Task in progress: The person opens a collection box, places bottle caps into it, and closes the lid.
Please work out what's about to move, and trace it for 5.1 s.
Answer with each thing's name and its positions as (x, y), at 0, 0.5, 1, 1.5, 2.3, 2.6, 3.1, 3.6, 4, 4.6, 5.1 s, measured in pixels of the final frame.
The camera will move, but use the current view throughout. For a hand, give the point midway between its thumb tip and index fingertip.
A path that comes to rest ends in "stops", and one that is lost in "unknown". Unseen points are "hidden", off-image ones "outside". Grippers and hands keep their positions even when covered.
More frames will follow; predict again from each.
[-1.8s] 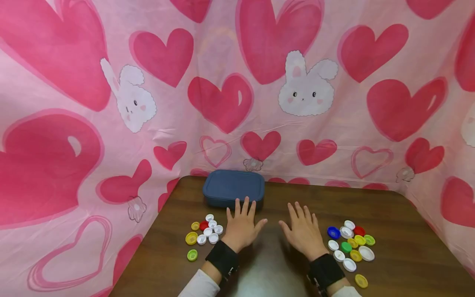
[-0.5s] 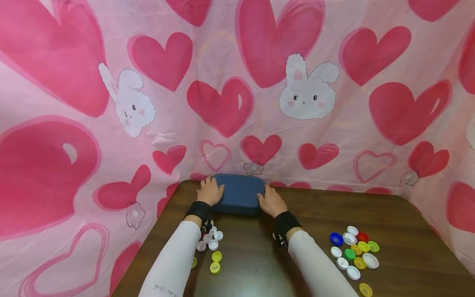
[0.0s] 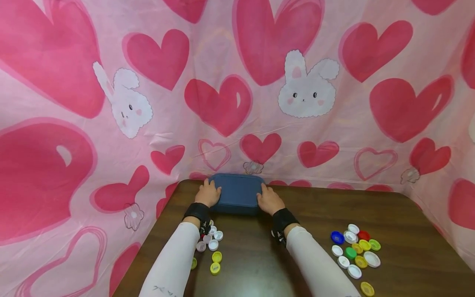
dark blue plastic box: (236, 202) (246, 205) (257, 215) (269, 232) (280, 258) stops
dark blue box lid: (237, 190) (245, 193) (256, 205) (268, 223) (280, 250) stops
left hand: (213, 186) (222, 191) (232, 203) (242, 221) (248, 248) (249, 251) (247, 248) (241, 243) (241, 243) (241, 243) (236, 241)
right hand: (257, 189) (271, 193) (284, 204) (299, 224) (312, 250) (314, 254) (318, 255) (317, 257) (317, 256) (290, 277) (286, 282)

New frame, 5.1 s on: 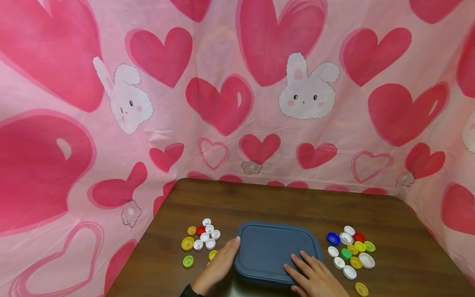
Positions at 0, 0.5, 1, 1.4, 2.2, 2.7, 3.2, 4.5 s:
dark blue box lid: (278, 252) (282, 231) (330, 194) (355, 196) (374, 205) (374, 204) (374, 205) (370, 209)
right hand: (284, 281) (296, 248) (360, 206) (372, 206) (379, 207) (376, 208) (378, 214) (340, 218)

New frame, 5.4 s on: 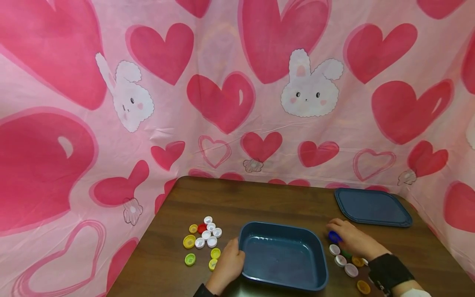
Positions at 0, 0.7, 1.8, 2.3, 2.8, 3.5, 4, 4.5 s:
blue bottle cap: (335, 237) (334, 238) (332, 238) (332, 231) (315, 234) (303, 248) (302, 251) (302, 254)
right hand: (330, 240) (327, 245) (327, 244) (327, 237) (311, 241) (299, 256) (296, 259) (293, 257)

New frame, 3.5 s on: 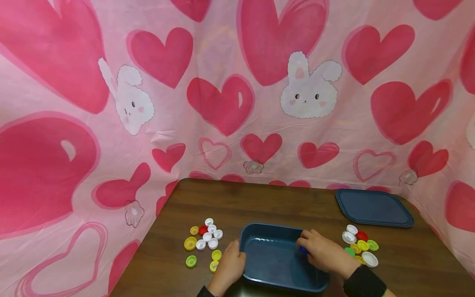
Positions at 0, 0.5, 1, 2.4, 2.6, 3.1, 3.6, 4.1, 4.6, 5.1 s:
white bottle cap: (352, 229) (352, 229) (352, 229) (352, 229) (351, 229) (351, 229) (350, 229) (347, 224) (331, 229) (312, 251)
right hand: (300, 257) (297, 260) (294, 258) (350, 234) (349, 234) (347, 233) (347, 231) (344, 229) (326, 236) (309, 259)

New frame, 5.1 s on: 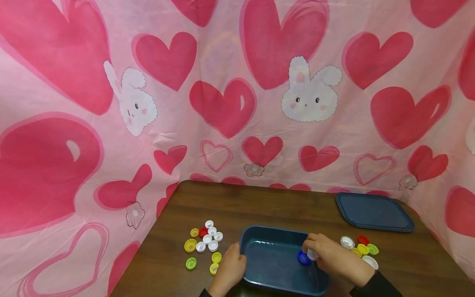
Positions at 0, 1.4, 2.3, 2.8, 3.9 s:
white bottle cap: (312, 253) (307, 274) stops
white bottle cap: (347, 243) (347, 243) (346, 242) (345, 241) (338, 235)
right hand: (310, 262) (302, 282) (326, 238) (339, 241) (334, 238)

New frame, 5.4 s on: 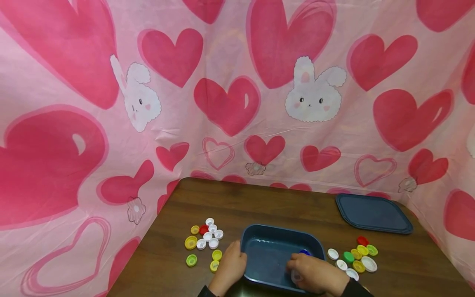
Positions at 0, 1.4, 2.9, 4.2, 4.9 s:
white bottle cap: (333, 254) hidden (331, 254) (309, 242) (296, 258)
right hand: (290, 285) (305, 248) (323, 256) (301, 250) (290, 267)

